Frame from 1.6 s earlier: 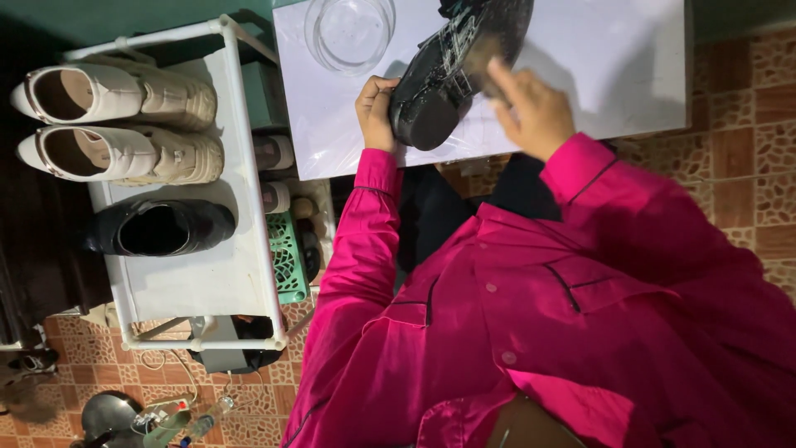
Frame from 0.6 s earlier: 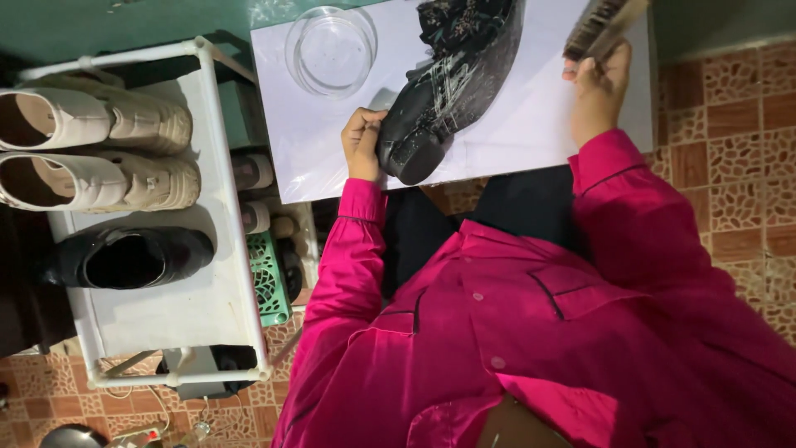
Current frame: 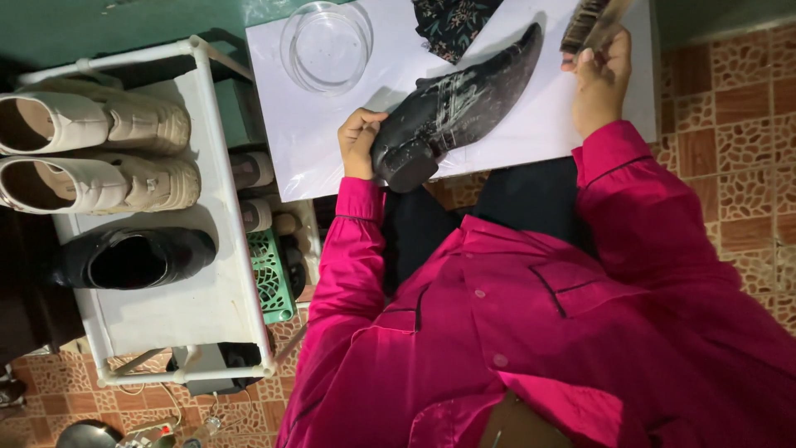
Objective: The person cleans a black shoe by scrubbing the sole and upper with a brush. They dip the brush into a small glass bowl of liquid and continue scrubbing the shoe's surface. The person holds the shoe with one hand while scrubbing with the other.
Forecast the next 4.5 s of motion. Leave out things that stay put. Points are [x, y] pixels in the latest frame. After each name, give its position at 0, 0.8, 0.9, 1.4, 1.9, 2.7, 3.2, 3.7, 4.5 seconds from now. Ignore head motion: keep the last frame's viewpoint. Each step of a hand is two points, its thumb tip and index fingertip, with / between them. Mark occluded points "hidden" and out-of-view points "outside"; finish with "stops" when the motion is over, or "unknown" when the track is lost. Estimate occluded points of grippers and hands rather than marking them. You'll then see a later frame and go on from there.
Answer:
black leather shoe: [455, 109] [448, 116] [447, 115] stops
wooden shoe brush: [595, 25] [500, 48] [499, 50] [483, 50] [480, 55] [485, 58] [487, 53] [487, 50] [486, 47]
right hand: [589, 49]/[593, 33] [537, 40]/[508, 34] [522, 46]/[504, 40] [451, 56]/[501, 47] [454, 67]/[484, 45] [477, 56]/[462, 48] [486, 54]/[465, 47] unknown

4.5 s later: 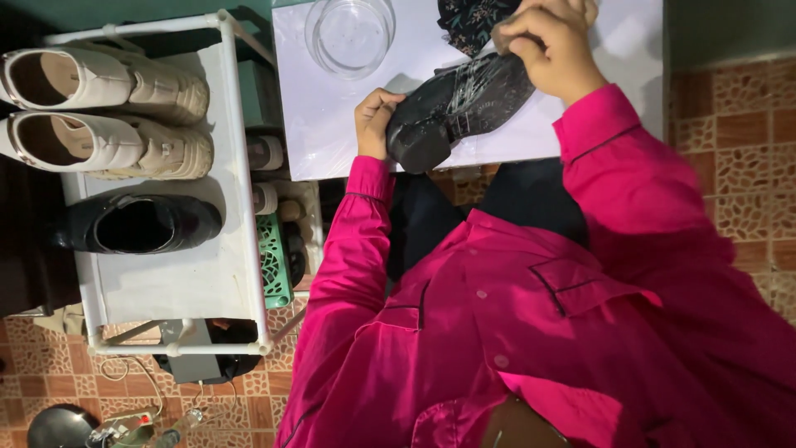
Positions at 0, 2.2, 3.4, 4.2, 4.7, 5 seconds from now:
wooden shoe brush: [512, 34] hidden [507, 57] [516, 58] [526, 58] [529, 46]

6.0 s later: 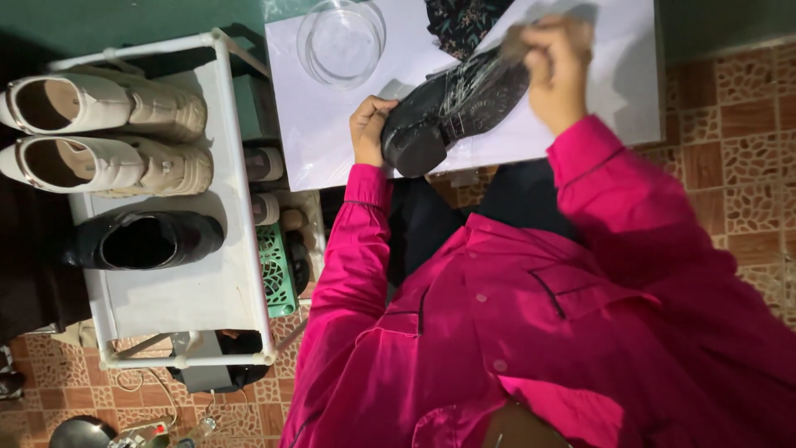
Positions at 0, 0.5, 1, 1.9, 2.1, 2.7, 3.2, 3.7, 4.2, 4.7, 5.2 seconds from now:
black leather shoe: [458, 102] [456, 104] [449, 103] [461, 100] [462, 100] [464, 102] [457, 104] [459, 103] [467, 102] [475, 108] [455, 86]
wooden shoe brush: [522, 41] [508, 41] [483, 79] [539, 25] [524, 28] [536, 15] [509, 51] [523, 34] [616, 18] [656, 60] [653, 57]
left hand: [386, 107]/[397, 107] [386, 109]/[397, 107] [386, 106]/[397, 105] [387, 108]/[397, 107] [387, 108]/[397, 107] [386, 111]/[396, 108] [385, 110]/[397, 108] [386, 110]/[397, 108] [389, 115]/[399, 110] [418, 137]/[425, 131] [417, 146]/[419, 124]
right hand: [535, 48]/[527, 38] [518, 50]/[502, 47] [500, 74]/[476, 77] [557, 22]/[545, 9] [549, 19]/[537, 10] [547, 20]/[540, 7] [506, 54]/[513, 38] [516, 43]/[521, 30] outside [689, 53]/[683, 25] [683, 50]/[676, 26]

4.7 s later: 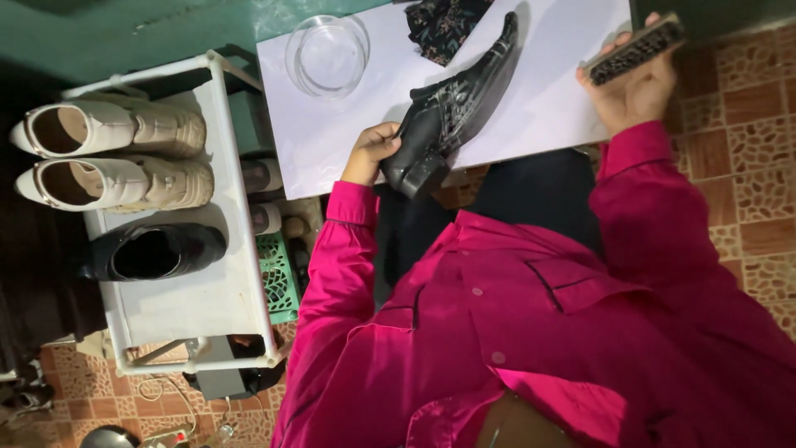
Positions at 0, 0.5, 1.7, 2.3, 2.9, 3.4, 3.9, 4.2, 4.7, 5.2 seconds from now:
black leather shoe: [455, 109] [427, 90] [384, 38] [406, 32] [409, 22] stops
left hand: [401, 141]/[409, 135] [394, 149]/[396, 128] [434, 107]/[433, 99] [440, 100]/[442, 71] [441, 91]/[444, 63] stops

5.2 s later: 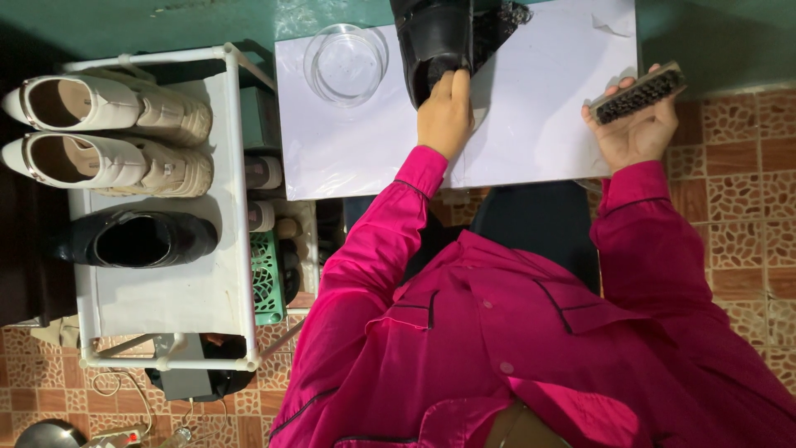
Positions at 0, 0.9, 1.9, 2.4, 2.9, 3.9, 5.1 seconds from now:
black leather shoe: [434, 40] [434, 35] outside outside outside outside outside
wooden shoe brush: [637, 95] [636, 94] hidden outside outside [319, 38] [311, 72]
left hand: [457, 103]/[464, 81] [467, 107]/[467, 77] [469, 80]/[467, 36] [470, 77]/[468, 35] [468, 75]/[466, 35] [480, 64]/[482, 26] [461, 69]/[472, 31]

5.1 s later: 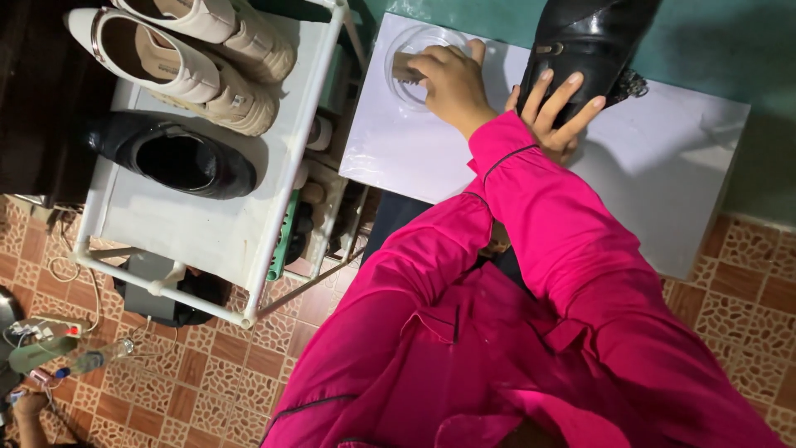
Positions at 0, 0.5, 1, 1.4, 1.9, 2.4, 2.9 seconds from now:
wooden shoe brush: [415, 67] [412, 64] [414, 61] [418, 50] [420, 48] [422, 48] [435, 39]
left hand: [563, 125]/[599, 99] [562, 126]/[595, 99] [565, 118]/[599, 97] [567, 124]/[599, 96] [572, 120]/[605, 94] [573, 119]/[607, 92] [578, 118]/[608, 91]
right hand: [426, 81]/[409, 63] [422, 78]/[410, 68] [426, 77]/[412, 65] [419, 70]/[419, 58] [425, 66]/[421, 56] [424, 71]/[423, 57] [438, 35]/[446, 20]

